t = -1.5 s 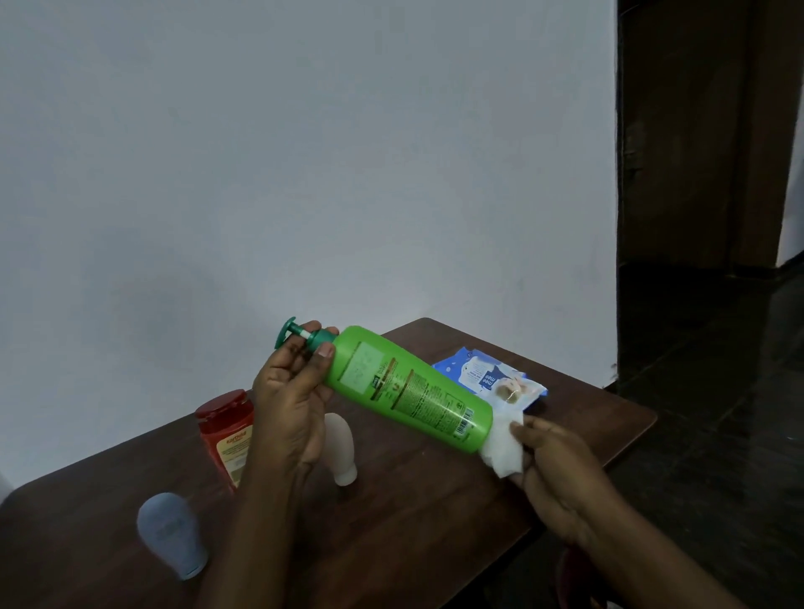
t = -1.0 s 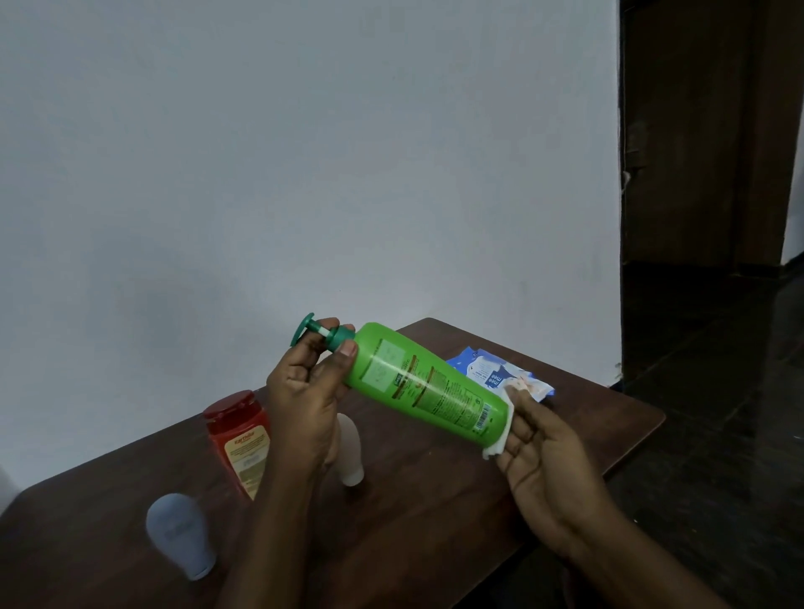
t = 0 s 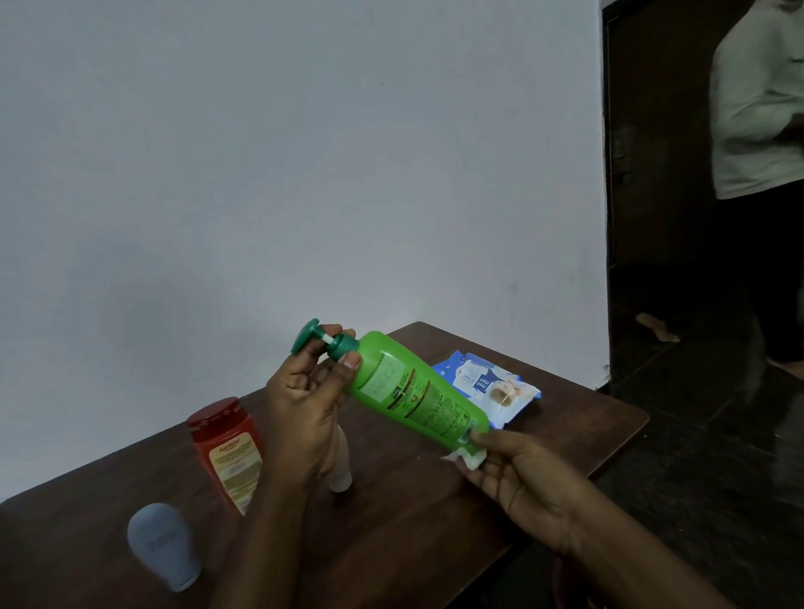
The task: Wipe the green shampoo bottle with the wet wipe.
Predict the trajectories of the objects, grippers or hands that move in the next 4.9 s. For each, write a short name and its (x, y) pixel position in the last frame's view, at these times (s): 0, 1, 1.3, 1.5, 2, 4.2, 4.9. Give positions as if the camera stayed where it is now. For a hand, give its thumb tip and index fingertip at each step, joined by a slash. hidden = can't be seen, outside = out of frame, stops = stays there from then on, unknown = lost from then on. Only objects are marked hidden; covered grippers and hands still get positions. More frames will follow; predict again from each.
green pump shampoo bottle: (410, 389) (376, 441) (375, 434) (369, 398) hidden hidden (369, 386)
white wet wipe: (466, 457) (492, 425) (525, 385) (576, 343) hidden hidden hidden
left hand: (352, 363)/(342, 331) (370, 369)/(348, 330) (362, 366)/(331, 320) (359, 332)/(305, 291) unknown
right hand: (470, 444)/(455, 437) (492, 414)/(477, 404) (529, 372)/(512, 362) (580, 331)/(564, 322) unknown

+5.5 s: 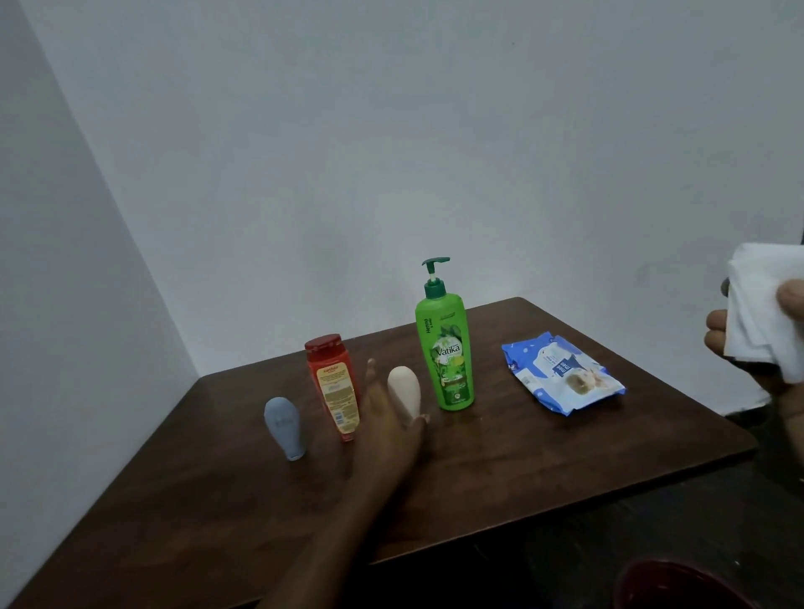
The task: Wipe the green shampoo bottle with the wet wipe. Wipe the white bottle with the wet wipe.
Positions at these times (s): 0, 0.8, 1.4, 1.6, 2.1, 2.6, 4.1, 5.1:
white wet wipe: hidden hidden hidden (490, 423) (428, 428) (445, 446) (455, 447) (454, 450)
small white bottle: (404, 393) hidden hidden (404, 434) (421, 476) (426, 483) (431, 484) (427, 490)

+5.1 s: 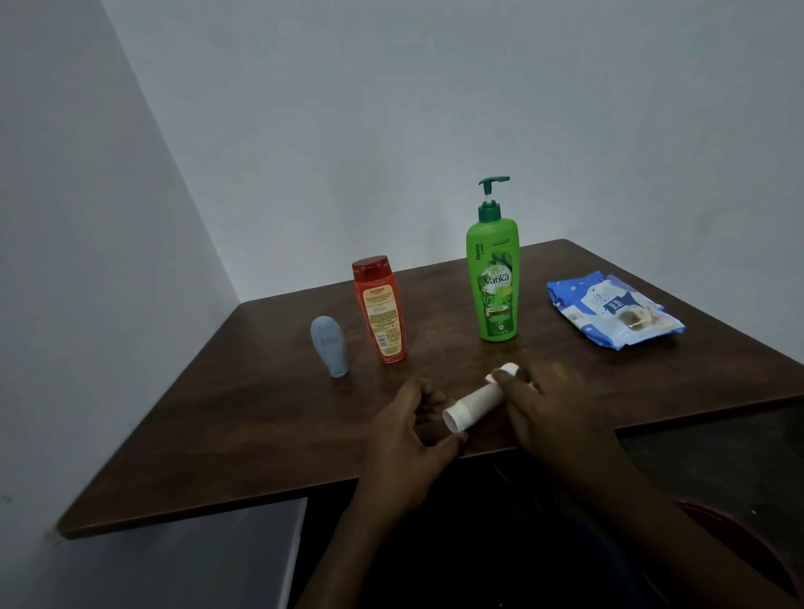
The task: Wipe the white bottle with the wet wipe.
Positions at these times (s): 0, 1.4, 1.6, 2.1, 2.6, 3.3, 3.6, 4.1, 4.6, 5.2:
white wet wipe: (504, 372) (510, 389) (473, 398) (518, 374) (474, 398) (491, 379) (499, 386) (482, 303) (512, 264) (460, 326)
small white bottle: (477, 404) (489, 409) (478, 410) (489, 404) (491, 399) (480, 406) (481, 405) (461, 349) (491, 328) (495, 279)
left hand: (463, 435)/(448, 401) (459, 435)/(460, 408) (458, 433)/(461, 405) (474, 422)/(456, 424) (470, 418)/(457, 425) (474, 421)/(452, 431) (471, 421)/(460, 421) (447, 394)/(432, 363) (464, 370)/(490, 380) (467, 343)/(488, 337)
right hand: (513, 395)/(498, 375) (525, 382)/(505, 389) (487, 380)/(477, 396) (532, 361)/(500, 362) (495, 445)/(465, 389) (517, 411)/(487, 377) (517, 392)/(486, 356) (544, 349)/(491, 299) (566, 317)/(525, 265) (516, 363)/(479, 325)

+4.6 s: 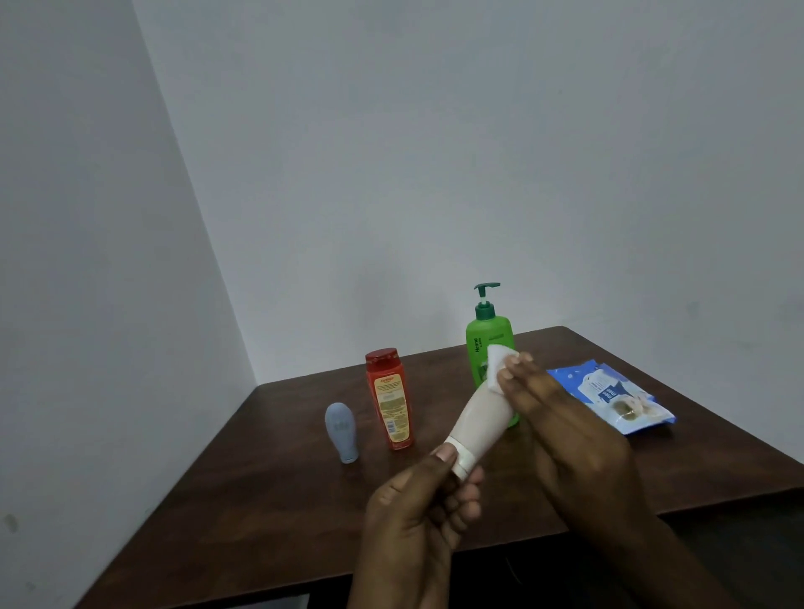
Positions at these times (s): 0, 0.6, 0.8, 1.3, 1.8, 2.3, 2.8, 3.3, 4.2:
white wet wipe: (499, 367) (456, 422) (509, 367) (510, 406) (502, 416) (533, 387) (513, 413) (512, 433) (508, 400)
small white bottle: (480, 424) (488, 391) (482, 415) (496, 435) (498, 443) (508, 444) (497, 427) (498, 411) (492, 448)
left hand: (459, 460)/(481, 470) (460, 437)/(480, 430) (459, 441)/(483, 443) (472, 458)/(495, 460) (476, 470)/(502, 473) (476, 475)/(498, 474) (496, 472)/(525, 471) (460, 446)/(479, 432) (465, 498)/(460, 461)
right hand: (547, 413)/(508, 368) (502, 455)/(471, 420) (553, 405)/(518, 368) (550, 443)/(518, 407) (546, 452)/(516, 417) (578, 425)/(546, 391) (551, 453)/(520, 418) (542, 467)/(513, 429) (551, 441)/(514, 403)

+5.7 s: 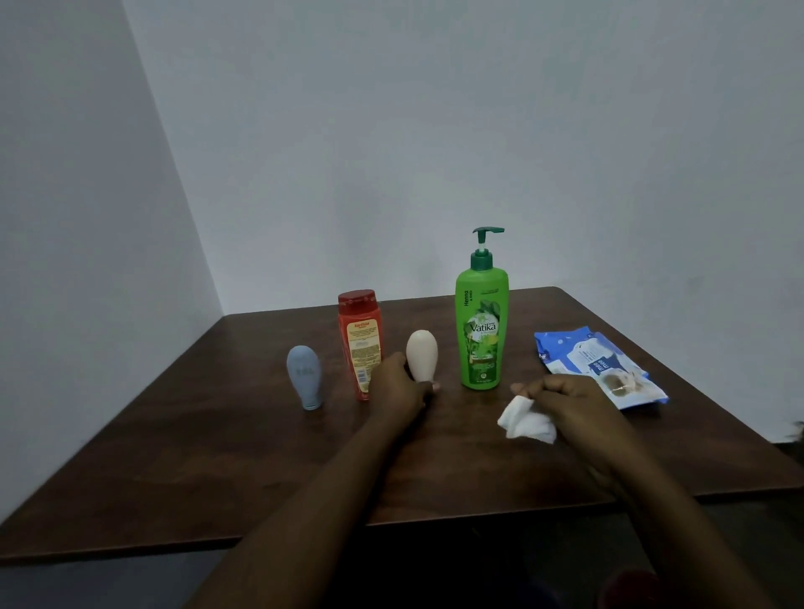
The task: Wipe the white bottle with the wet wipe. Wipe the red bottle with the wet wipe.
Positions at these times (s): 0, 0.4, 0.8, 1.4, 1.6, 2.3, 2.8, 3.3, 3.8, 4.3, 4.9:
white wet wipe: (526, 421) (496, 395) (490, 397) (535, 378) (535, 375) (507, 375) (514, 355) (388, 299) (403, 341) (423, 423) (387, 334)
red bottle with yellow label: (361, 343) (361, 343) (361, 343) (361, 343) (361, 343) (413, 381) (438, 387) (399, 363) (394, 377) (399, 378) (382, 388)
left hand: (440, 387)/(414, 368) (434, 385)/(408, 366) (432, 386)/(407, 367) (413, 390)/(398, 391) (368, 321)/(365, 304) (401, 306)/(396, 311) (424, 320)/(429, 325) (379, 304)/(392, 296) (375, 319)/(389, 307) (382, 320)/(390, 311) (371, 312)/(396, 328)
right hand: (531, 394)/(514, 401) (508, 387)/(492, 392) (502, 393)/(489, 393) (555, 366)/(528, 359) (557, 355)/(530, 352) (516, 348)/(507, 350) (526, 351)/(517, 342) (400, 319)/(391, 296) (429, 410)/(402, 352) (435, 434)/(406, 419) (404, 369)/(387, 336)

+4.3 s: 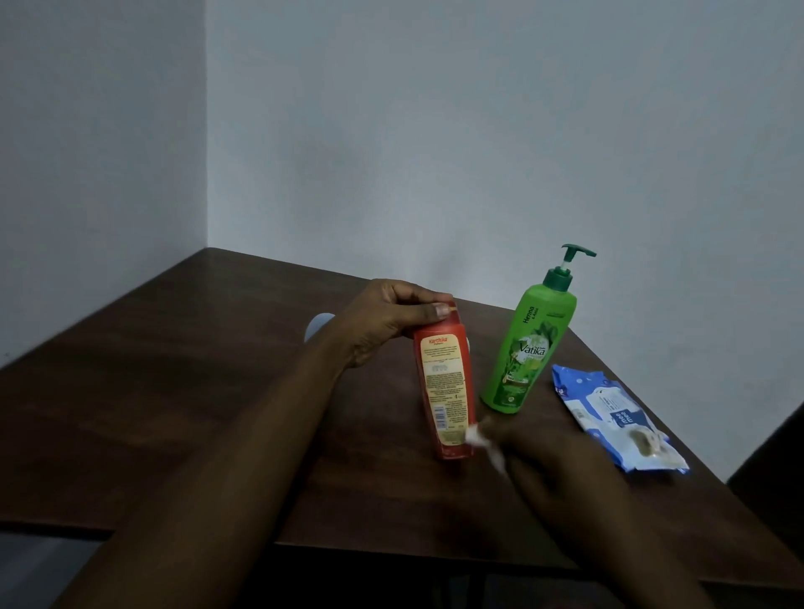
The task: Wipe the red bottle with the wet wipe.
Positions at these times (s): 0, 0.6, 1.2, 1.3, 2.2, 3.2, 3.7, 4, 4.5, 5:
white wet wipe: (485, 446) (454, 330) (455, 332) (430, 343) (424, 351) (438, 373) (445, 383) (449, 388) (456, 395) (512, 467)
red bottle with yellow label: (445, 382) (439, 392) (442, 391) (440, 325) (445, 334) (450, 392) (441, 366) (450, 390) (447, 373) (463, 403)
left hand: (440, 311)/(449, 303) (456, 302)/(457, 325) (441, 274)/(451, 332) (435, 274)/(449, 335) (459, 277)/(452, 337) (443, 303)/(433, 334) (449, 302)/(433, 337) (445, 303)/(432, 341) (447, 315)/(440, 344) (431, 319)/(429, 344)
right hand: (495, 462)/(467, 437) (465, 375)/(453, 332) (467, 374)/(458, 327) (439, 399)/(424, 350) (432, 409)/(422, 367) unknown

